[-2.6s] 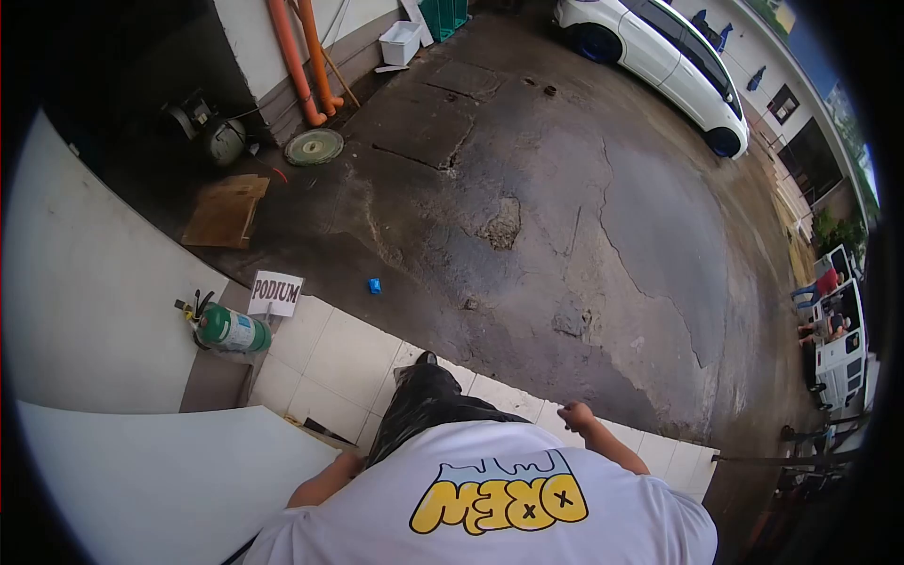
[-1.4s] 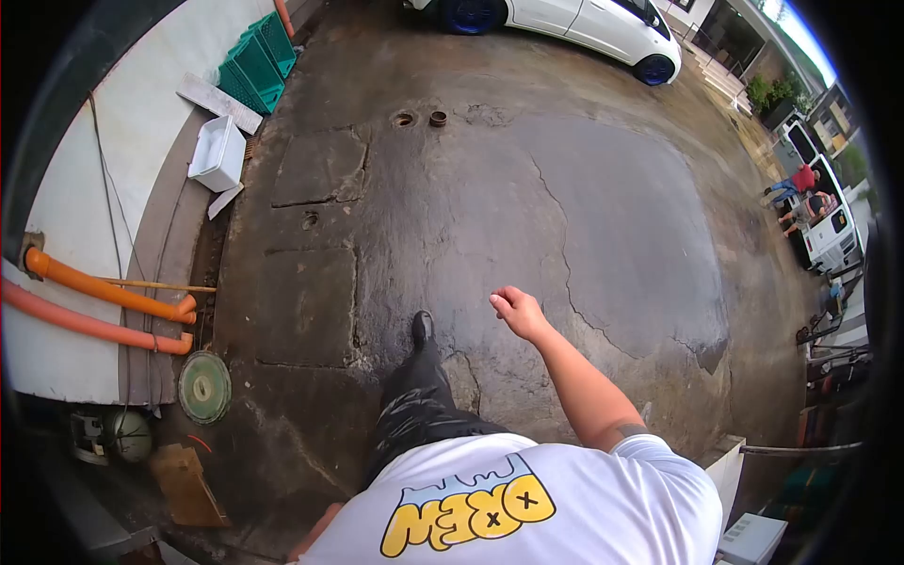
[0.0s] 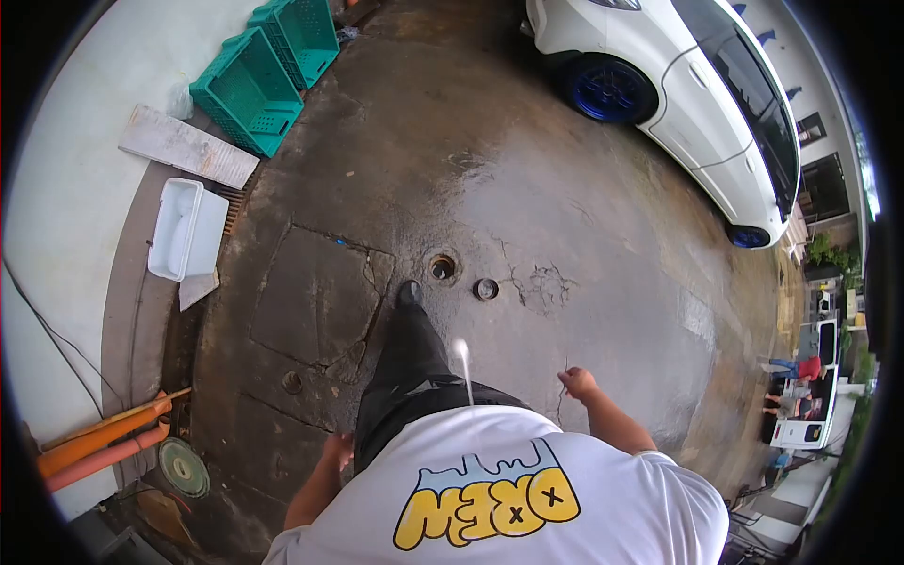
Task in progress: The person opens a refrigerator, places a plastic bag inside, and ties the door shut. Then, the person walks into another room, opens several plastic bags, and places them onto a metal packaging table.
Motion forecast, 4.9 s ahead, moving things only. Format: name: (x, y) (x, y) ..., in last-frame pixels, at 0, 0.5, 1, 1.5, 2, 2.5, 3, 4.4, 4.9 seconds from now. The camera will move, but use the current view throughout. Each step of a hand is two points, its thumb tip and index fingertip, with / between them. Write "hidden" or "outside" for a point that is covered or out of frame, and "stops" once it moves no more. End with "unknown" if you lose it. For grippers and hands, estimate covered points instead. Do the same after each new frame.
left hand: (353, 430)/(351, 436) (324, 188)/(318, 206) (383, 70)/(370, 79) outside unknown
right hand: (558, 370)/(564, 375) (531, 155)/(536, 176) (548, 98)/(559, 110) outside unknown

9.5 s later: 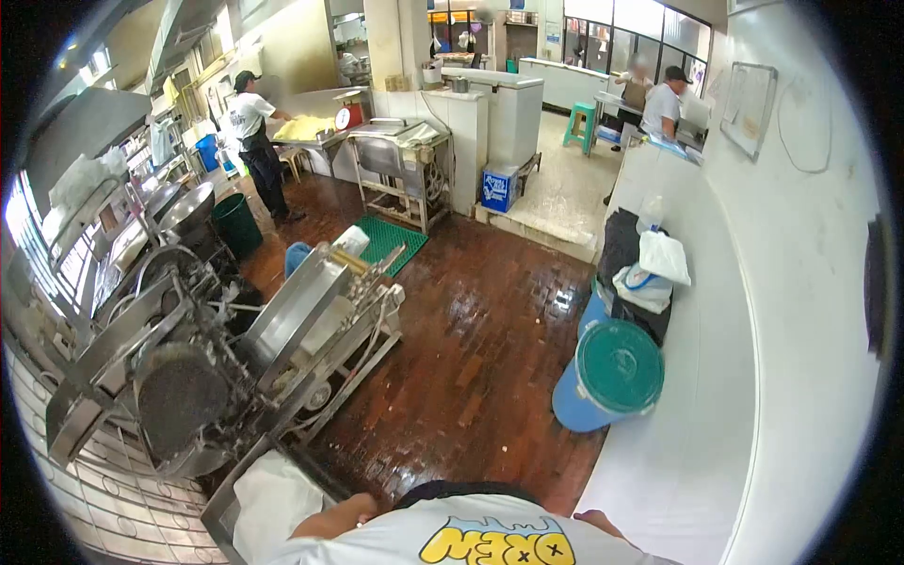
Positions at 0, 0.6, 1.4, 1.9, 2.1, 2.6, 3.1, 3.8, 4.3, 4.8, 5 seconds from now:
left hand: (385, 508)/(380, 511) (398, 403)/(394, 411) (395, 239)/(391, 254) (371, 226)/(371, 236) (348, 208)/(350, 218) (332, 231)/(335, 243) (293, 226)/(300, 233) (222, 197)/(222, 203) (212, 171)/(207, 173) (208, 180)/(205, 184) (210, 181)/(207, 184)
right hand: (574, 510)/(578, 523) (518, 328)/(524, 331) (493, 187)/(501, 193) (405, 160)/(409, 163) (384, 159)/(387, 163) (327, 157)/(331, 159) (311, 184)/(316, 186) (242, 170)/(244, 172) (221, 171)/(223, 173) stops

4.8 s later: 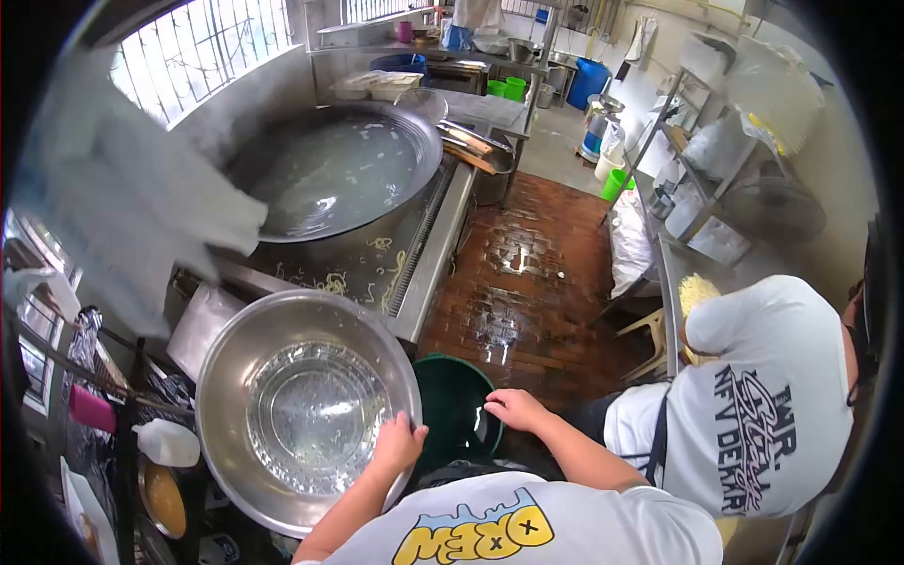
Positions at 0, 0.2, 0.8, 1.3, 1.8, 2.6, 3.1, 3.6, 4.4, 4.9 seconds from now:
left hand: (425, 427)/(404, 419) (431, 421)/(414, 419) (411, 415)/(403, 425) (482, 256)/(468, 264) (499, 155)/(493, 156) (579, 122)/(574, 124) (575, 101)/(572, 104) (575, 92)/(572, 94) (538, 82)/(535, 84) (517, 73)/(514, 76)
right hand: (489, 402)/(490, 397) (509, 358)/(512, 358) (583, 320)/(590, 327) (554, 216)/(554, 216) (574, 213)/(576, 219) (620, 181)/(623, 189) (619, 150)/(622, 158) (612, 129)/(613, 130) (579, 118)/(579, 119) (537, 84)/(539, 86)

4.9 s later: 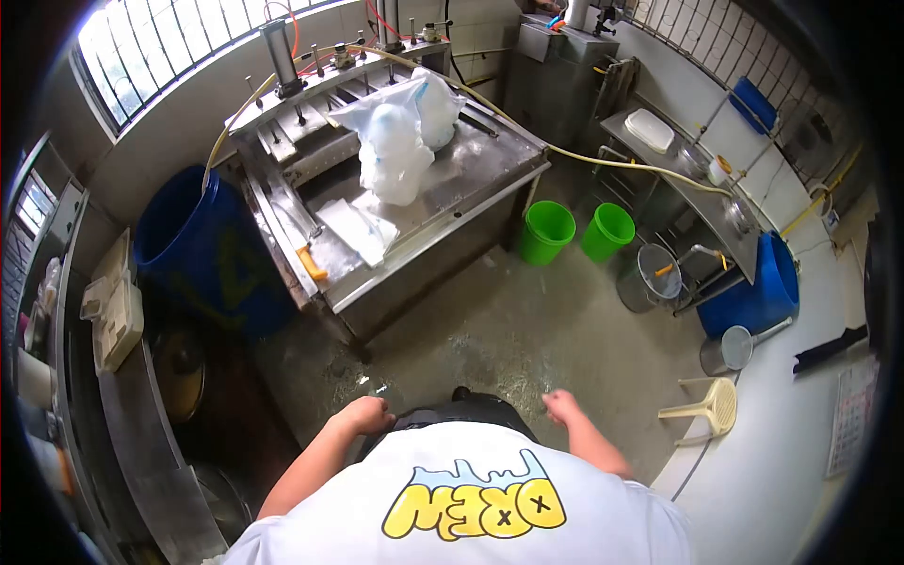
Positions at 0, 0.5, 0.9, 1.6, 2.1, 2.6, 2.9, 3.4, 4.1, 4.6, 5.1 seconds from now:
filled clear plastic bag with a wide open top: (394, 150) (394, 150) (390, 158) (378, 161) stops
single clear plastic bag: hidden hidden hidden hidden hidden hidden hidden hidden (342, 214) (297, 273) (311, 203)
left hand: (392, 412)/(382, 406) (391, 221)/(357, 199) (401, 168)/(385, 153) (383, 182)/(353, 181) (369, 232)/(347, 236) (365, 233)/(350, 231) (351, 235)/(345, 236) (329, 244)/(316, 242) (370, 225)/(356, 217) (261, 292)/(267, 291) (297, 204)/(302, 205)
right hand: (541, 395)/(547, 399) (441, 178)/(451, 158) (402, 168)/(400, 156) (413, 171)/(404, 155) (419, 153)/(417, 149) (409, 157)/(404, 164) (422, 163)/(423, 168) (426, 184)/(425, 170) (427, 181)/(425, 168) (429, 185)/(428, 187) (412, 177)/(398, 193)

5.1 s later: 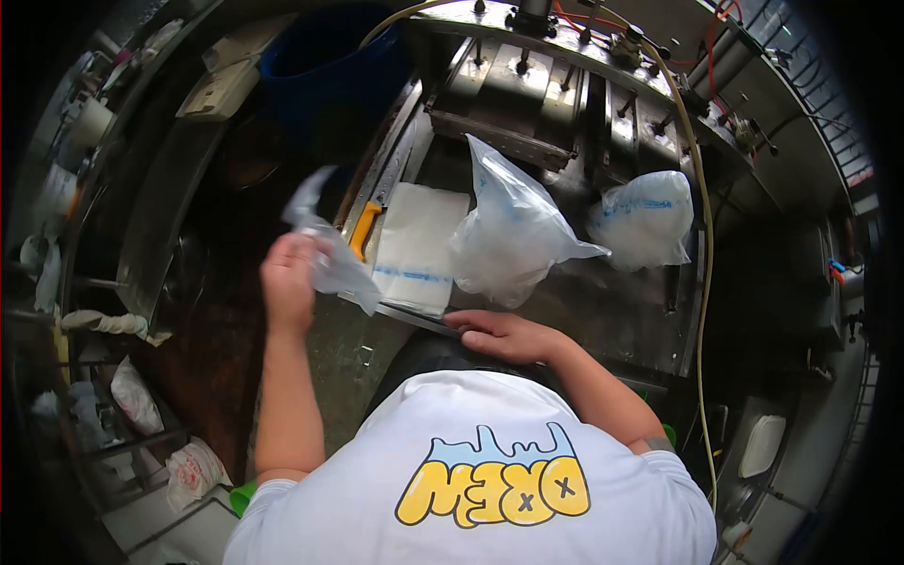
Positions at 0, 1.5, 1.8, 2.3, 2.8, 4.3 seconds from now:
filled clear plastic bag with a wide open top: (508, 234) (508, 234) (508, 234) (508, 234) (508, 234) (512, 263)
single clear plastic bag: (328, 247) (335, 347) (352, 348) (347, 355) (394, 341) (515, 251)
left hand: (307, 239)/(317, 240) (277, 335)/(279, 339) (287, 335)/(287, 340) (340, 338)/(340, 343) (372, 353)/(358, 333) (467, 215)/(464, 223)
right hand: (465, 336)/(451, 315) (396, 341)/(396, 339) (414, 336)/(417, 343) (364, 365)/(373, 352) (434, 326)/(438, 339) (571, 257)/(565, 248)

